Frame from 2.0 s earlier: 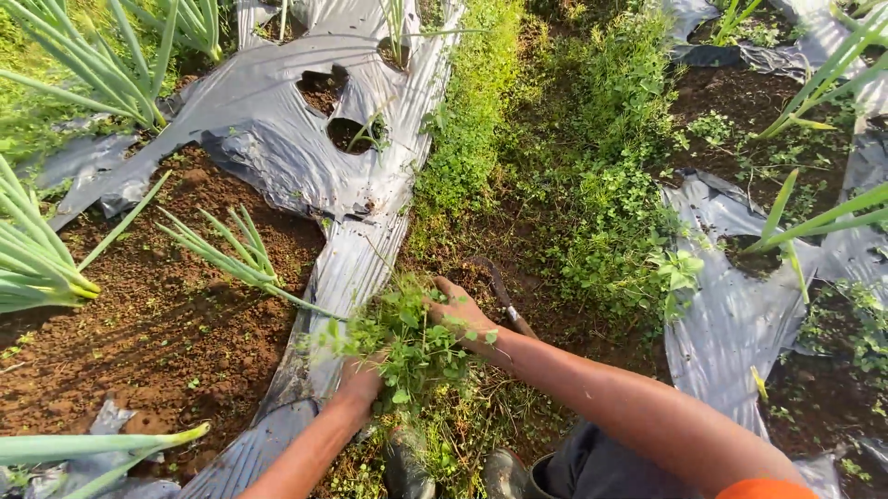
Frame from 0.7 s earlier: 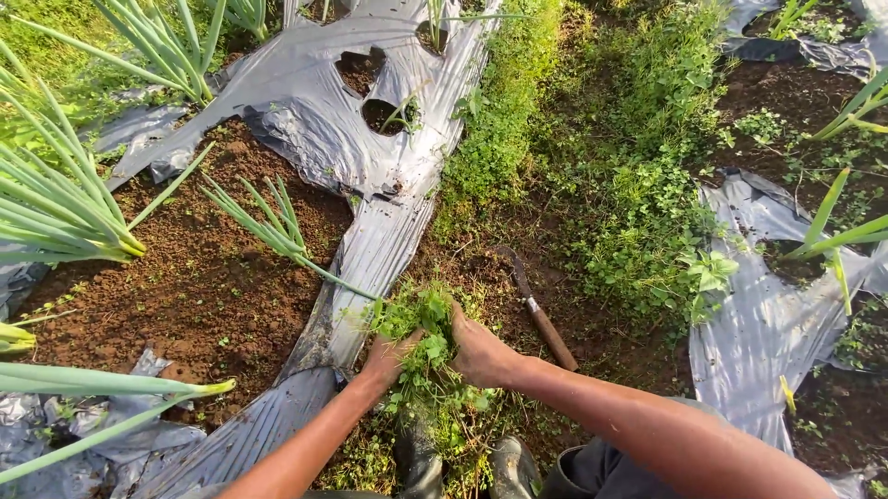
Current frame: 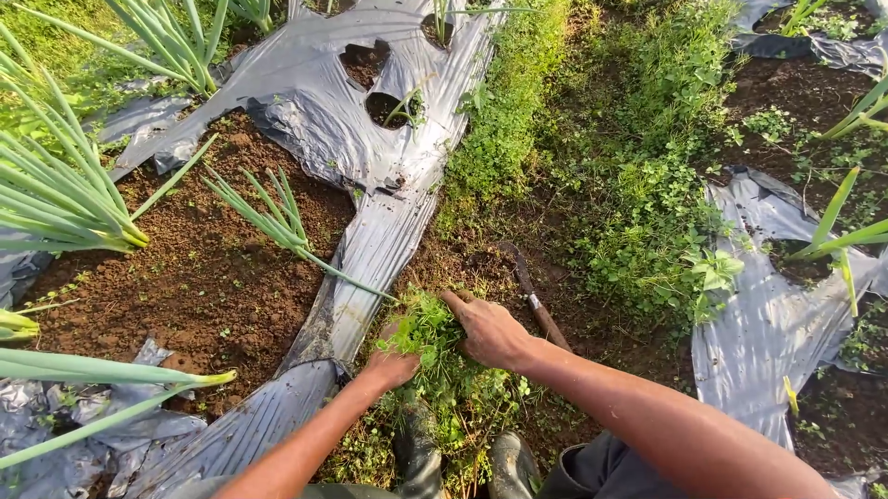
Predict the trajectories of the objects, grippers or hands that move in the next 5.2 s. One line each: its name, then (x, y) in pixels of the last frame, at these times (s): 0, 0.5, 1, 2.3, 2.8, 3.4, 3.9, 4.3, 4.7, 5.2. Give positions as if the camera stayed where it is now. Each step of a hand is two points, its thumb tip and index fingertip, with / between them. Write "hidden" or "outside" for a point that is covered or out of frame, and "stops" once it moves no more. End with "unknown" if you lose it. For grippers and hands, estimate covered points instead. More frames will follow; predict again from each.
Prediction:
bunch of leafy green weeds: (427, 337) (429, 324) (443, 314) (430, 324) (432, 331) (435, 338) (434, 338) (431, 343) (434, 348) (425, 334)
left hand: (425, 334)/(419, 326) (426, 333)/(415, 314) (426, 336)/(410, 305) (433, 341)/(433, 319) (437, 353)/(430, 315) (437, 363)/(424, 312) (432, 365)/(418, 313) (418, 366)/(401, 333) (404, 372)/(406, 328) (438, 354)/(407, 329)
right hand: (479, 337)/(446, 290) (488, 309)/(445, 272) (510, 297)/(482, 270) (464, 334)/(454, 305) (461, 336)/(444, 295) (460, 337)/(437, 304) (460, 339)/(439, 308) (454, 345)/(443, 311) (458, 347)/(437, 323) (448, 334)/(442, 313)

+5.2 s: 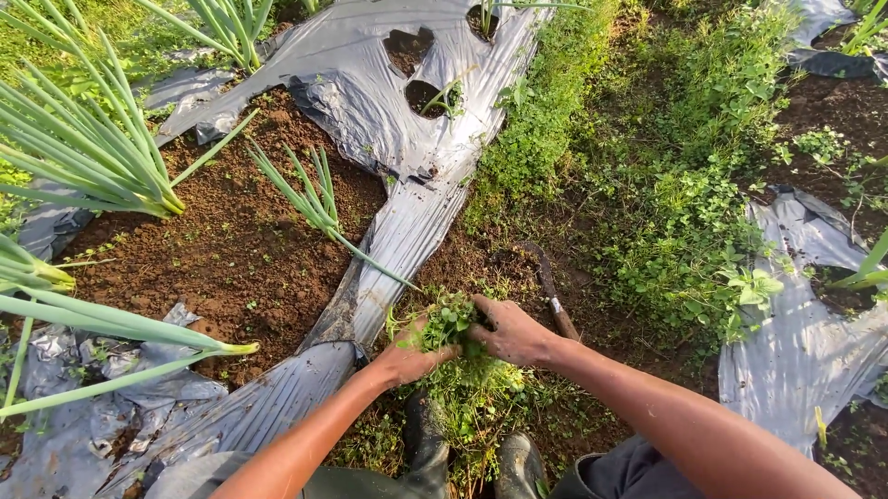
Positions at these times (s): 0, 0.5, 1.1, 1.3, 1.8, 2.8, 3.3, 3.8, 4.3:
left hand: (461, 347)/(429, 319) (449, 328)/(449, 325) (427, 338)/(429, 304) (427, 332)/(424, 301) (423, 329)/(418, 295) (429, 348)/(443, 313) (399, 336)/(405, 296) (425, 352)/(434, 316) (425, 345)/(439, 309)
right hand: (473, 328)/(468, 306) (470, 362)/(471, 328) (464, 328)/(473, 331) (463, 331)/(477, 340) (462, 351)/(483, 357) (478, 350)/(470, 327) (463, 344)/(468, 338) (490, 361)/(466, 318) (471, 348)/(466, 330)

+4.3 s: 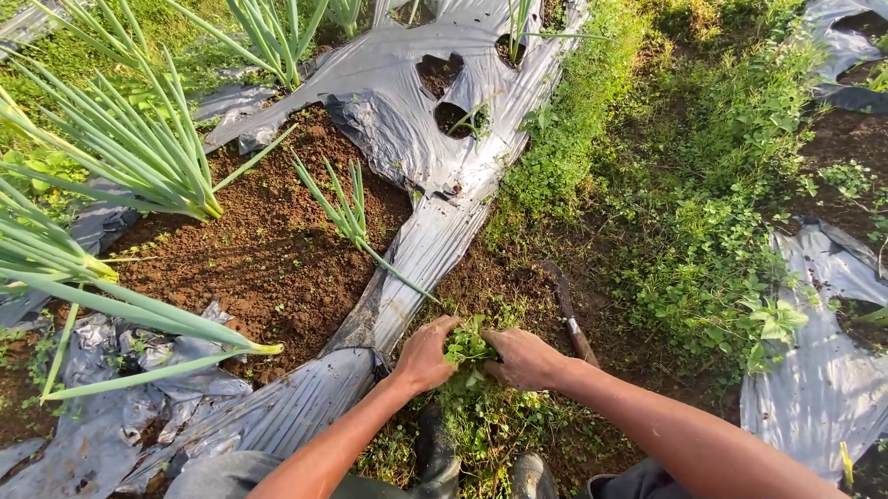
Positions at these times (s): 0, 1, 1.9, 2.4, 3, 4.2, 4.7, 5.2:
bunch of leafy green weeds: (468, 347) (469, 347) (459, 340) (444, 332) (459, 326) (463, 300) (466, 300) (461, 312)
left hand: (444, 358)/(458, 323) (455, 366)/(465, 338) (457, 350)/(463, 329) (421, 327)/(420, 316) (460, 351)/(451, 366) (473, 328)/(462, 333) (457, 332)/(451, 330) (455, 341)/(444, 343)
right hand: (488, 363)/(483, 346) (483, 372)/(476, 323) (479, 355)/(473, 330) (477, 335)/(476, 327) (483, 310)/(487, 271) (477, 321)/(490, 299) (494, 342)/(494, 306) (490, 340)/(484, 326)

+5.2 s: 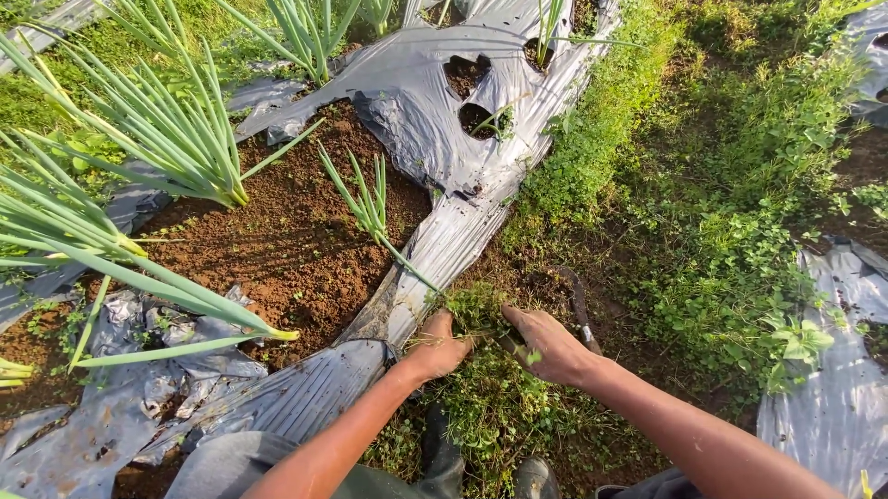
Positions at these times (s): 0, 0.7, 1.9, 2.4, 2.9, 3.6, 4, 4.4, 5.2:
bunch of leafy green weeds: (476, 310) (474, 314) (463, 313) (476, 317) (461, 313) (466, 314) (463, 314) (452, 312) (474, 317)
left hand: (468, 340)/(457, 341) (455, 339)/(454, 330) (455, 336)/(437, 317) (459, 337)/(461, 340) (455, 328)/(432, 316) (452, 335)/(445, 330) (444, 332)/(440, 317) (430, 319)/(407, 309) (481, 332)/(466, 312)
right hand: (503, 340)/(498, 326) (501, 342)/(503, 334) (496, 334)/(498, 315) (502, 343)/(500, 328) (503, 341)/(487, 318) (496, 337)/(498, 326) (497, 331)/(495, 312) (509, 315)/(505, 293) (492, 339)/(498, 304)

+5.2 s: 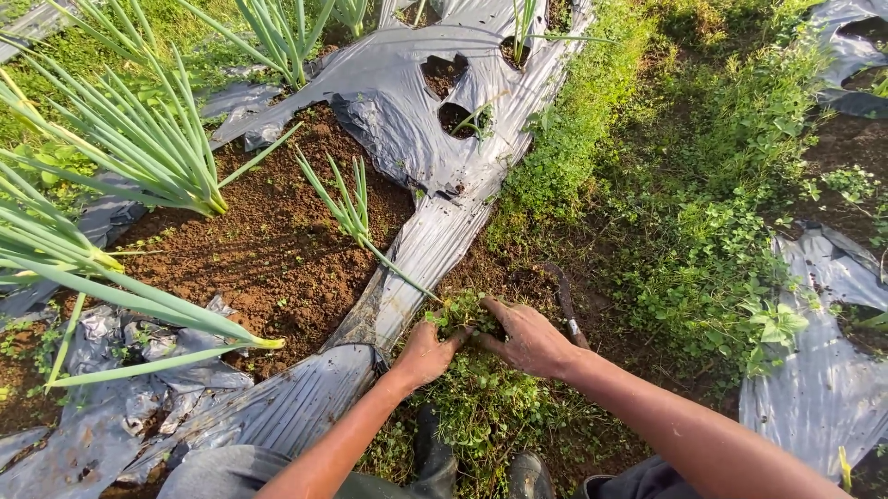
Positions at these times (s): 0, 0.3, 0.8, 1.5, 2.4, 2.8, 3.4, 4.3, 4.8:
bunch of leafy green weeds: (461, 316) (464, 316) (452, 311) (462, 323) (465, 330) (457, 345) (462, 341) (468, 379) (468, 379)
left hand: (469, 331)/(453, 312) (462, 352)/(458, 328) (434, 332)/(407, 316) (467, 349)/(451, 327) (476, 335)/(470, 318) (441, 326)/(438, 334) (450, 338)/(436, 327) (455, 176)/(451, 153) (453, 142)/(438, 120)
right hand: (479, 337)/(484, 302) (488, 336)/(476, 310) (485, 317)/(484, 309) (488, 340)/(475, 314) (504, 351)/(482, 312) (490, 340)/(475, 323) (497, 338)/(482, 309) (537, 199)/(540, 190) (493, 132)/(499, 114)

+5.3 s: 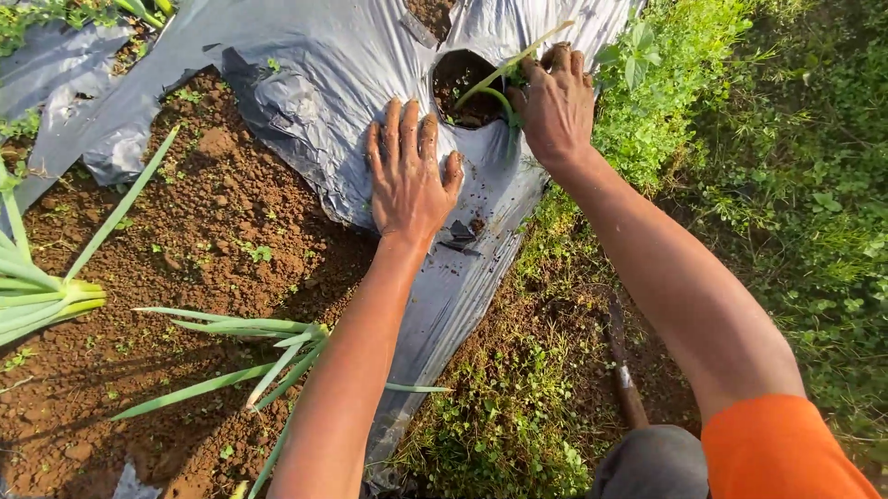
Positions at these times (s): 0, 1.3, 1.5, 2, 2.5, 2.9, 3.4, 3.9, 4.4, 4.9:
small green weed tuft: (524, 72) (525, 79) (526, 82) (531, 65) (626, 117) (581, 356) hidden hidden hidden hidden
left hand: (455, 156)/(435, 117) (454, 155)/(436, 118) (450, 150)/(434, 115) (449, 150)/(434, 115) (454, 153)/(435, 123) (455, 153)/(439, 123) (551, 274)/(560, 239) (580, 465)/(581, 435) (613, 476)/(614, 441) (560, 484)/(561, 458)
right hand: (513, 91)/(529, 61) (518, 94)/(525, 72) (546, 85)/(550, 95) (530, 73)/(531, 78) (615, 126)/(601, 140) (574, 362)/(563, 361) (607, 465)/(623, 436) outside (750, 458)/(747, 452) outside/(615, 487)

